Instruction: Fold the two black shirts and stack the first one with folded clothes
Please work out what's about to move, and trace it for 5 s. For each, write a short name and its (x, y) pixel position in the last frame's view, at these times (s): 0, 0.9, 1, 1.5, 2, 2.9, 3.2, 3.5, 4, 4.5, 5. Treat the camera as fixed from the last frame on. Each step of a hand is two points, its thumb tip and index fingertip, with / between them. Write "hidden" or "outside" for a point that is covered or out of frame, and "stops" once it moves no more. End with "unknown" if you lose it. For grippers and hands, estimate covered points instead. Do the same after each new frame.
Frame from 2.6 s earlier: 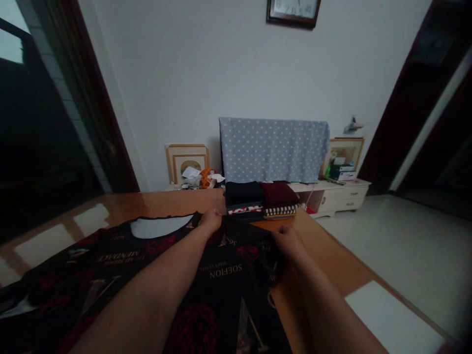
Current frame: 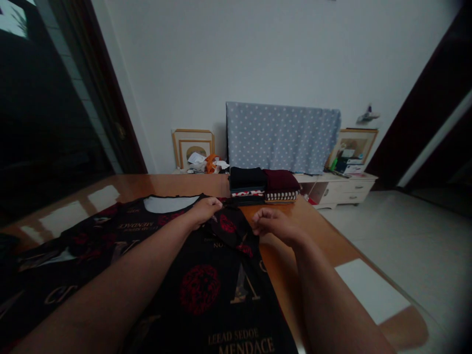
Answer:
black shirt with red and gold print: (170, 290) (173, 287) (175, 286) (175, 284) (155, 301) (155, 301) (155, 301) (155, 301) (139, 302) (146, 300) (146, 296)
left hand: (222, 207)/(221, 210) (231, 211)/(235, 209) (230, 212)/(232, 208) (227, 211)/(226, 206) (187, 235)/(190, 232) outside/(27, 321) outside/(12, 277) (15, 283)/(27, 262) (37, 288)/(50, 275) (27, 271)/(15, 253) (18, 272)/(1, 250)
right hand: (256, 224)/(255, 223) (249, 235)/(251, 236) (247, 233)/(251, 235) (249, 237)/(244, 235) (246, 241)/(241, 232) unknown

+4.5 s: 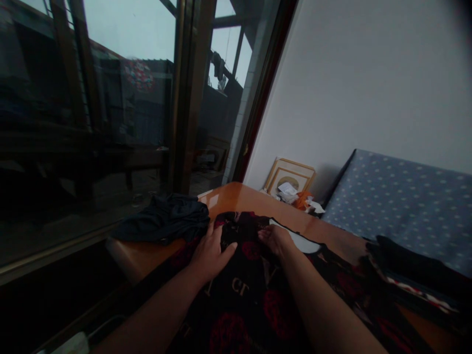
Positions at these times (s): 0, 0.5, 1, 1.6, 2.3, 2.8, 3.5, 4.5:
black shirt with red and gold print: (254, 320) (253, 313) (255, 311) (257, 305) (260, 315) (261, 319) (260, 320) (263, 328)
left hand: (233, 245)/(226, 225) (234, 244)/(226, 221) (234, 250)/(232, 233) (234, 250)/(232, 227) (220, 238)/(223, 238) (206, 236)/(210, 227) (205, 232)/(206, 225) (217, 246)/(218, 242)
right hand: (266, 228)/(267, 226) (252, 215)/(250, 215) (253, 205)/(252, 207) unknown

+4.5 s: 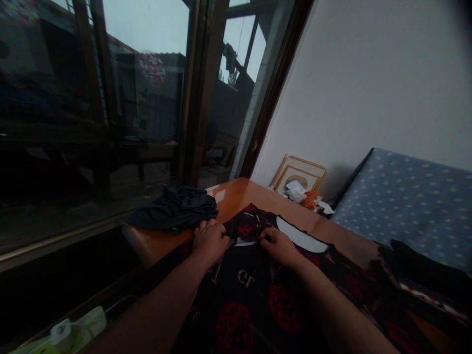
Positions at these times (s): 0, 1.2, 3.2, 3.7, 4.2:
black shirt with red and gold print: (265, 320) (267, 313) (269, 315) (285, 330) (284, 329)
left hand: (224, 238)/(225, 234) (228, 238)/(226, 238) (148, 329)/(146, 312) (178, 281)/(177, 265) (236, 239)/(234, 236)
right hand: (263, 243)/(261, 241) (286, 280)/(279, 269) unknown

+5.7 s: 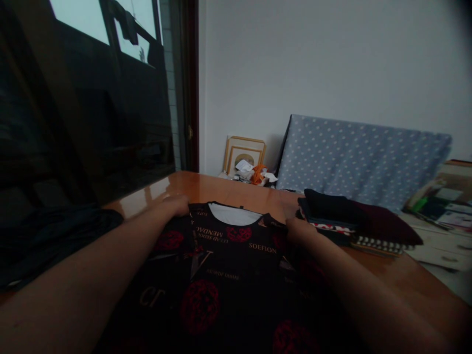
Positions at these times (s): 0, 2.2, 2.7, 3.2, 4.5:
black shirt with red and gold print: (225, 290) (199, 336) (199, 336) (208, 346) (218, 258)
left hand: (192, 217)/(188, 210) (111, 226)/(86, 224) (128, 267)/(151, 233) (139, 253)/(147, 245) (168, 193)/(165, 184)

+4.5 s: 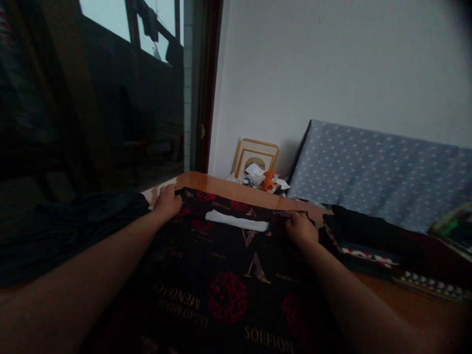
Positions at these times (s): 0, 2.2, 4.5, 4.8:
black shirt with red and gold print: (229, 275) (238, 295) (231, 280) (231, 280)
plain black shirt: (77, 228) (77, 228) (10, 257) (21, 252)
left hand: (180, 196)/(177, 186) outside outside (6, 284)/(24, 248)
right hand: (291, 221)/(291, 217) outside (283, 342)/(279, 317) (285, 347)/(279, 322)

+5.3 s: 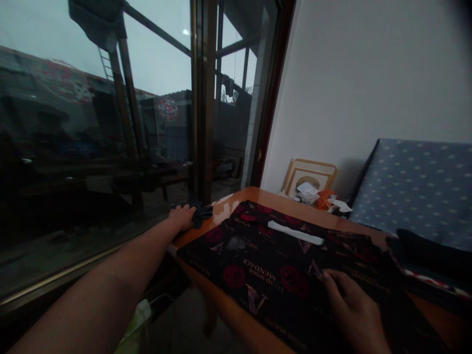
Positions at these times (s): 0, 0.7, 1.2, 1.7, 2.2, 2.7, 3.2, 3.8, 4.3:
left hand: (193, 224)/(197, 212) (204, 215)/(197, 209) (206, 214)/(203, 215) (225, 227)/(221, 224) (213, 236)/(209, 236) (197, 233)/(198, 227) (224, 261)/(226, 257) (229, 269)/(229, 265) (230, 267)/(229, 262)
right hand: (327, 280)/(323, 278) (329, 279)/(326, 276) (329, 279)/(326, 278) (313, 288)/(311, 289) (311, 289)/(310, 291) (311, 291)/(310, 291) (309, 293)/(310, 292) (308, 294)/(312, 290) (334, 349)/(330, 331)

